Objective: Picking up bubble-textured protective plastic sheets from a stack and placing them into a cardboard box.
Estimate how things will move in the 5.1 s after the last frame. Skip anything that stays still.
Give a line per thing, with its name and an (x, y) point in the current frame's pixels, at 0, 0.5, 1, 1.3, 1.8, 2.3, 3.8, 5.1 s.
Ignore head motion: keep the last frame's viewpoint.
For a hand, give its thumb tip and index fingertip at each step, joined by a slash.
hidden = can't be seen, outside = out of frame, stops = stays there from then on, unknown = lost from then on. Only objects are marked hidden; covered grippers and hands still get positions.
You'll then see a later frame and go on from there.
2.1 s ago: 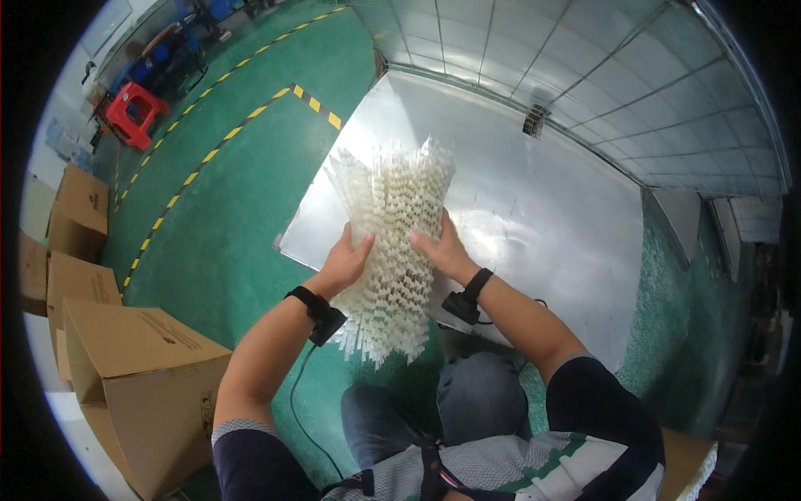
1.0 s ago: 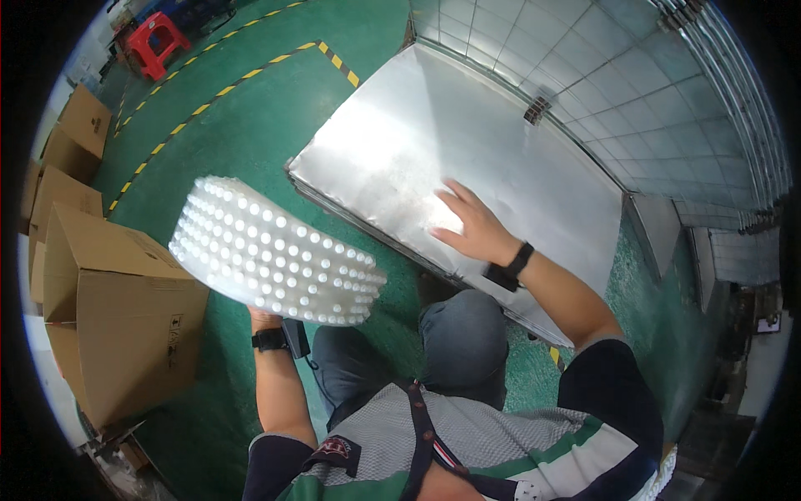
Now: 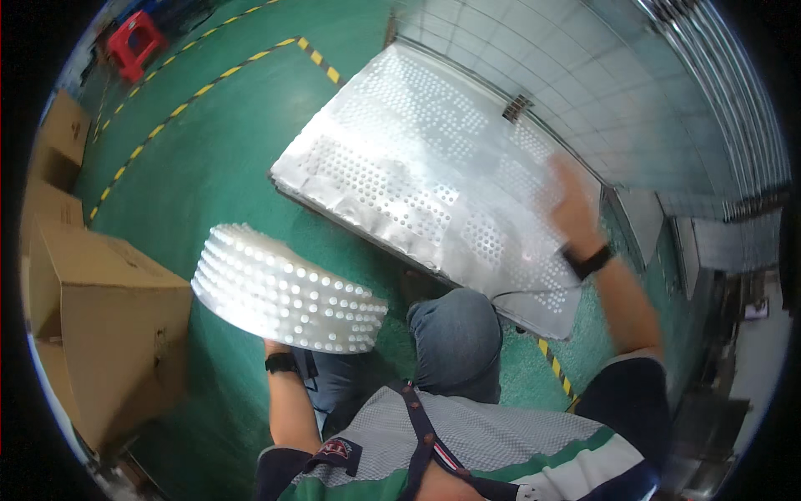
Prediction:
hinged metal rack tray: (444, 182) (443, 193) (434, 150) (450, 164) (432, 152) stops
bubble-textured plastic sheet: (369, 188) (369, 188) (369, 188) (369, 188) (369, 188) (378, 171) hidden hidden
bubble-textured plastic sheet: (407, 132) (407, 132) (407, 132) (407, 132) (407, 132) (400, 109) hidden hidden
right hand: (543, 201)/(554, 169) (477, 280)/(467, 259) (541, 258)/(534, 229) (519, 286)/(512, 262) (469, 201)/(462, 171) (408, 165)/(413, 133) (402, 82)/(405, 75) (430, 255)/(377, 175)

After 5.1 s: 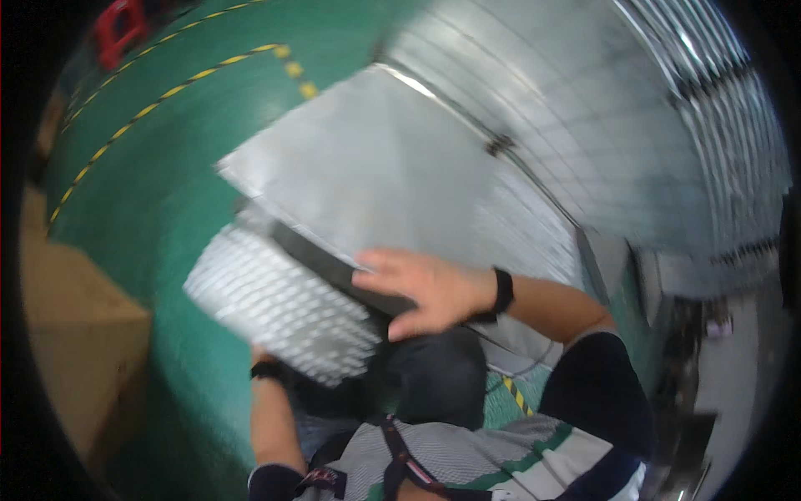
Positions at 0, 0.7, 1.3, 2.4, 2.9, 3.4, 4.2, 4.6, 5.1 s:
stack of bubble-textured plastic sheets: hidden hidden (288, 305) hidden hidden (300, 298) (248, 299) (304, 263) (349, 246)
bubble-textured plastic sheet: (507, 250) (474, 264) (307, 235) hidden hidden hidden hidden hidden hidden
bubble-textured plastic sheet: (538, 219) (538, 219) (538, 219) (532, 197) (376, 216) (338, 244) (255, 298) hidden hidden
right hand: (397, 334)/(361, 277) (486, 284)/(498, 241) (324, 290)/(334, 221) (529, 210)/(539, 203) (360, 210)/(385, 201) (364, 243)/(373, 198) (281, 362)/(263, 290) (346, 292)/(382, 211) (378, 226)/(397, 219)

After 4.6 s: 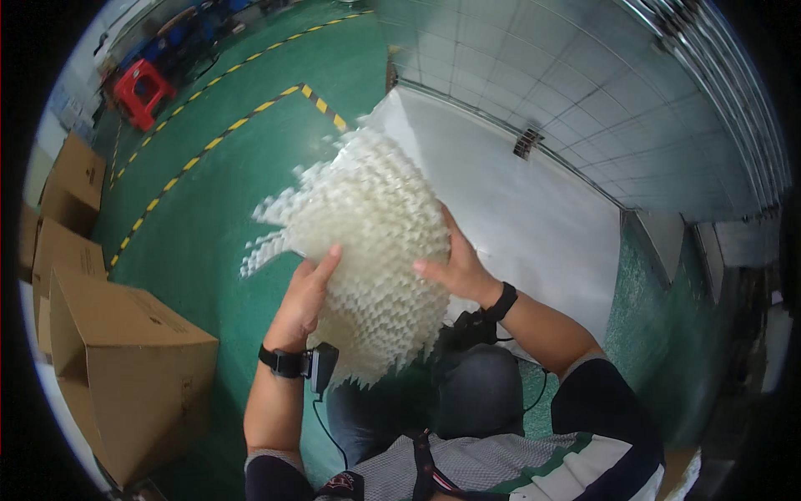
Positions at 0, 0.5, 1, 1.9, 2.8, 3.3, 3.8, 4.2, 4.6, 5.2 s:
stack of bubble-textured plastic sheets: (369, 257) (412, 252) (407, 255) (548, 338) hidden hidden hidden hidden outside outside
left hand: (335, 247)/(339, 257) (364, 234)/(357, 230) (343, 267)/(349, 261) (412, 234)/(446, 279) unknown
right hand: (412, 272)/(433, 202) (428, 231)/(442, 230) (445, 239)/(441, 231) (477, 306)/(437, 295) unknown

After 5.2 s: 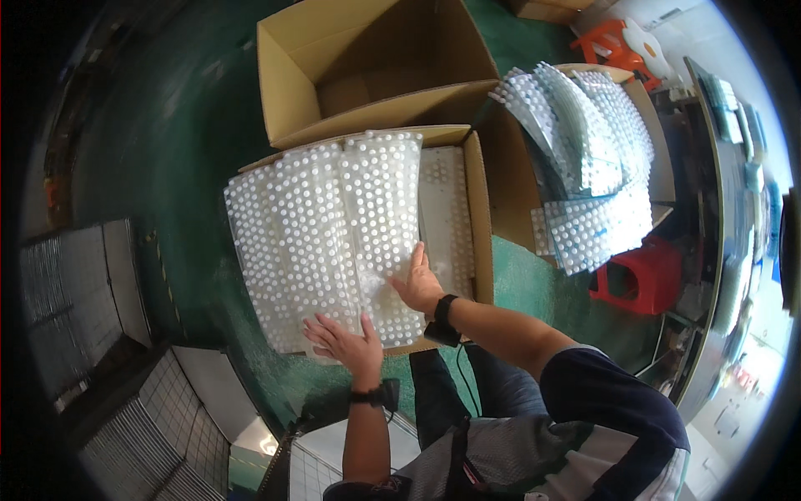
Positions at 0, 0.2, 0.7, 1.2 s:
left hand: (360, 317)/(316, 315) (361, 315)/(316, 316) (372, 345)/(334, 342) (400, 483)/(394, 483)
right hand: (392, 279)/(426, 243) (396, 283)/(425, 246) (469, 291)/(467, 274) (418, 374)/(402, 347)

